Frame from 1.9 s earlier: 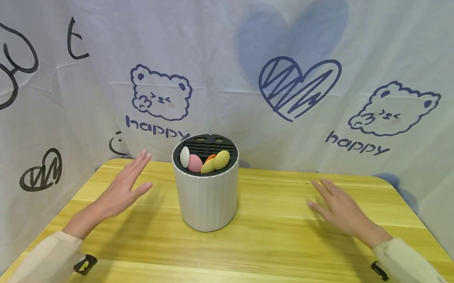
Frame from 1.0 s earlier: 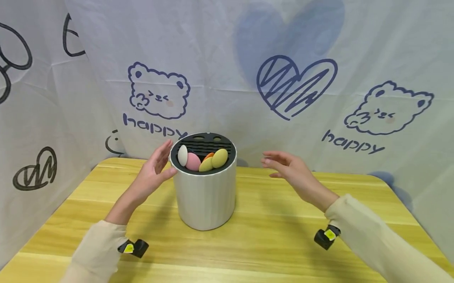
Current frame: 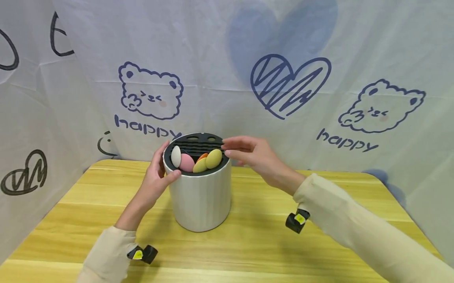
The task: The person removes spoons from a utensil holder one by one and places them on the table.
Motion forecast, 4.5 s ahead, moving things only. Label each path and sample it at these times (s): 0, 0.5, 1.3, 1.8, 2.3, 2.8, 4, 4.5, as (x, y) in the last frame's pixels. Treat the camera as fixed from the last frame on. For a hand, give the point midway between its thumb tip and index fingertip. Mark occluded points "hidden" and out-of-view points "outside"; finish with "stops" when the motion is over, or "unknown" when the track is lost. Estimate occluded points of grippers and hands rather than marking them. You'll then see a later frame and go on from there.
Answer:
pale yellow spoon: (214, 159) (214, 158) (212, 158) (214, 150) (215, 137) (220, 117) (250, 108) (252, 134)
right hand: (223, 148) (216, 153) (214, 158) (216, 148) (217, 134) (223, 115) (250, 107) (251, 133)

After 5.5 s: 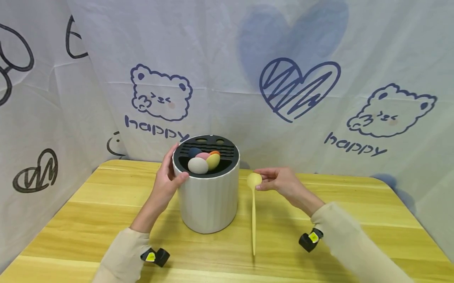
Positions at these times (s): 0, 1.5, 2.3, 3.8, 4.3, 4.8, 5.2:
pale yellow spoon: (254, 182) (247, 206) (246, 208) stops
right hand: (252, 177) (246, 199) (245, 202) (255, 164) (237, 149) (215, 151) (215, 154)

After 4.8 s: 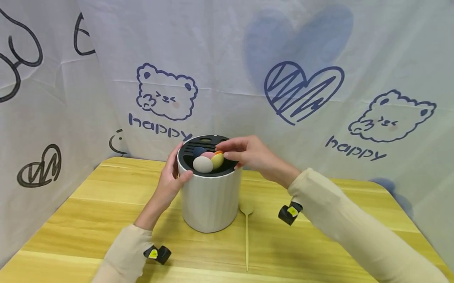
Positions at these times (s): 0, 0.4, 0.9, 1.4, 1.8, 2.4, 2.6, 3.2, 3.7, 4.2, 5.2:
orange spoon: (219, 153) (219, 154) (217, 156) (215, 154) (217, 144) (221, 123) (226, 114) (239, 100) (249, 91) (262, 99) (263, 150)
right hand: (219, 151) (219, 154) (219, 159) (220, 154) (222, 139) (225, 119) (229, 109) (242, 94) (252, 85) (261, 98) (260, 148)

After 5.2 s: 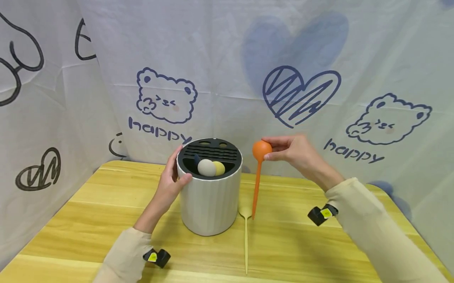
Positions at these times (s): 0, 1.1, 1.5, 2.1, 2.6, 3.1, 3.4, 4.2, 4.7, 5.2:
orange spoon: (262, 151) (266, 192) (266, 202) (264, 207) (263, 210) stops
right hand: (260, 149) (263, 188) (262, 198) (261, 203) (260, 206) (258, 207) (258, 208) (261, 203) (262, 191) (253, 175)

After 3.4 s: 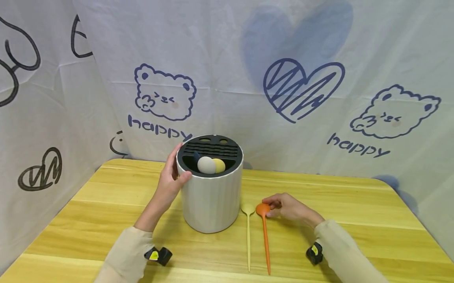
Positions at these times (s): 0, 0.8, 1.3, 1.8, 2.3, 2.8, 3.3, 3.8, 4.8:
right hand: (260, 205) (263, 200) (264, 188) (254, 173) (238, 160) (219, 162) (218, 164) (217, 165) (218, 161)

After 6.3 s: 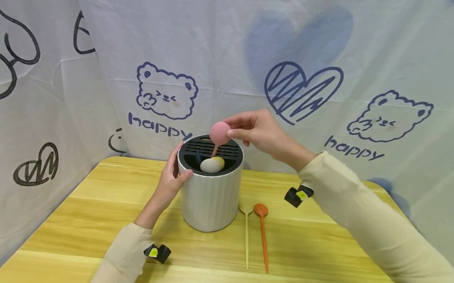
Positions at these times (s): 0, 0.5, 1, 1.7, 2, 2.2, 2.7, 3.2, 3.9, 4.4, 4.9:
pink spoon: (220, 134) (221, 127) (234, 108) (249, 93) (254, 107) (255, 109) (270, 99) (268, 119) (270, 165) (270, 189) (279, 199)
right hand: (224, 130) (225, 123) (237, 107) (250, 95) (252, 111) (254, 113) (268, 102) (267, 119) (269, 164) (267, 185) (277, 195)

